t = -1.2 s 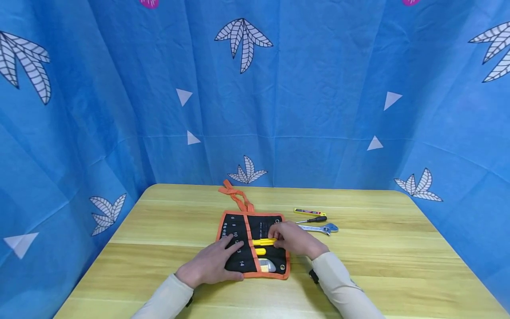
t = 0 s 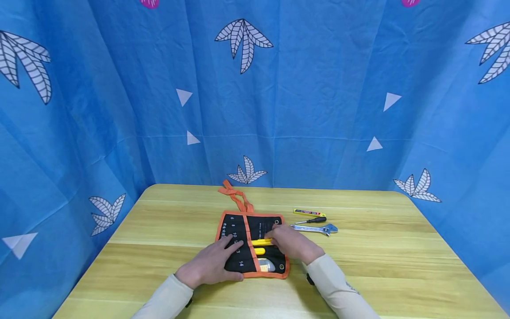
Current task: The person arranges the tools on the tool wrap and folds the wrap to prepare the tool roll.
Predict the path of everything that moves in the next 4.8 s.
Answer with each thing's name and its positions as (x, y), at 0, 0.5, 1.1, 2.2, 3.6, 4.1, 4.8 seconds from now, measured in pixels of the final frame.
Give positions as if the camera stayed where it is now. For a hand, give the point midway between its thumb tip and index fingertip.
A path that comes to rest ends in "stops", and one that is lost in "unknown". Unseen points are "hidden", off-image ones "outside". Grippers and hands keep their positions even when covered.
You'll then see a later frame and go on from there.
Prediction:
right hand: (268, 240) (268, 238) (269, 241) (267, 242) (260, 238) (275, 232) (304, 225)

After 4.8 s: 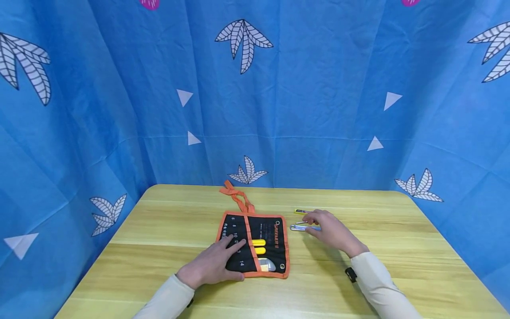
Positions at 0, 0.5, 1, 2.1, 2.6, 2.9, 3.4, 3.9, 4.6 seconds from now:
silver adjustable wrench: (311, 228) (317, 229) (316, 230) (311, 231) (294, 231) (287, 232) (281, 233) (278, 233) (271, 234)
right hand: (305, 225) (322, 227) (324, 232) (321, 231) (305, 230) (299, 231) (291, 233) (288, 233) (283, 233)

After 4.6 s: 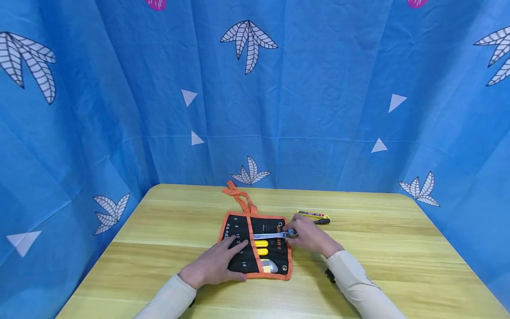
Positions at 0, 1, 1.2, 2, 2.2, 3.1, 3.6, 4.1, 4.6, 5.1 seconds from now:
silver adjustable wrench: (274, 235) (268, 236) (267, 235) (265, 236) stops
right hand: (285, 235) (278, 236) (282, 234) (281, 232) (279, 233) (273, 233) (266, 233) (266, 233) (275, 229) (294, 224)

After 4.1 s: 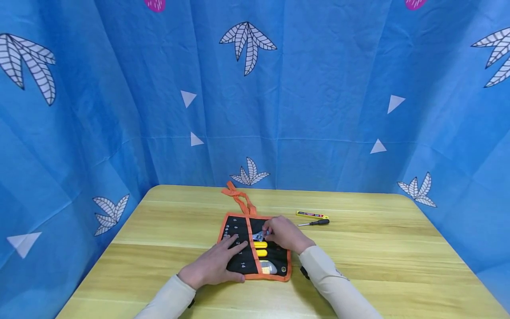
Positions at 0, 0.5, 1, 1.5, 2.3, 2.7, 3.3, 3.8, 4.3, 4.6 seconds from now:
black-handled screwdriver: (316, 222) (316, 222) (316, 222) (315, 222) (316, 225) (316, 224) (304, 222) (290, 223) (278, 223) (274, 226)
right hand: (265, 234) (274, 230) (293, 224) (314, 221) (321, 225) (321, 227) (310, 223) (298, 223) (286, 225) (283, 226)

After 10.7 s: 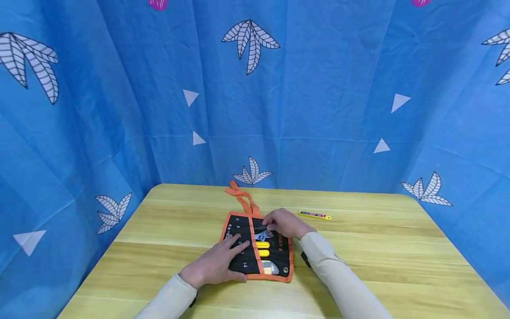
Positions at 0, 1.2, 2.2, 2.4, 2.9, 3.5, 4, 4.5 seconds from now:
right hand: (267, 224) (262, 227) (258, 228) (257, 227) (256, 227) (266, 222) (287, 219) (310, 215)

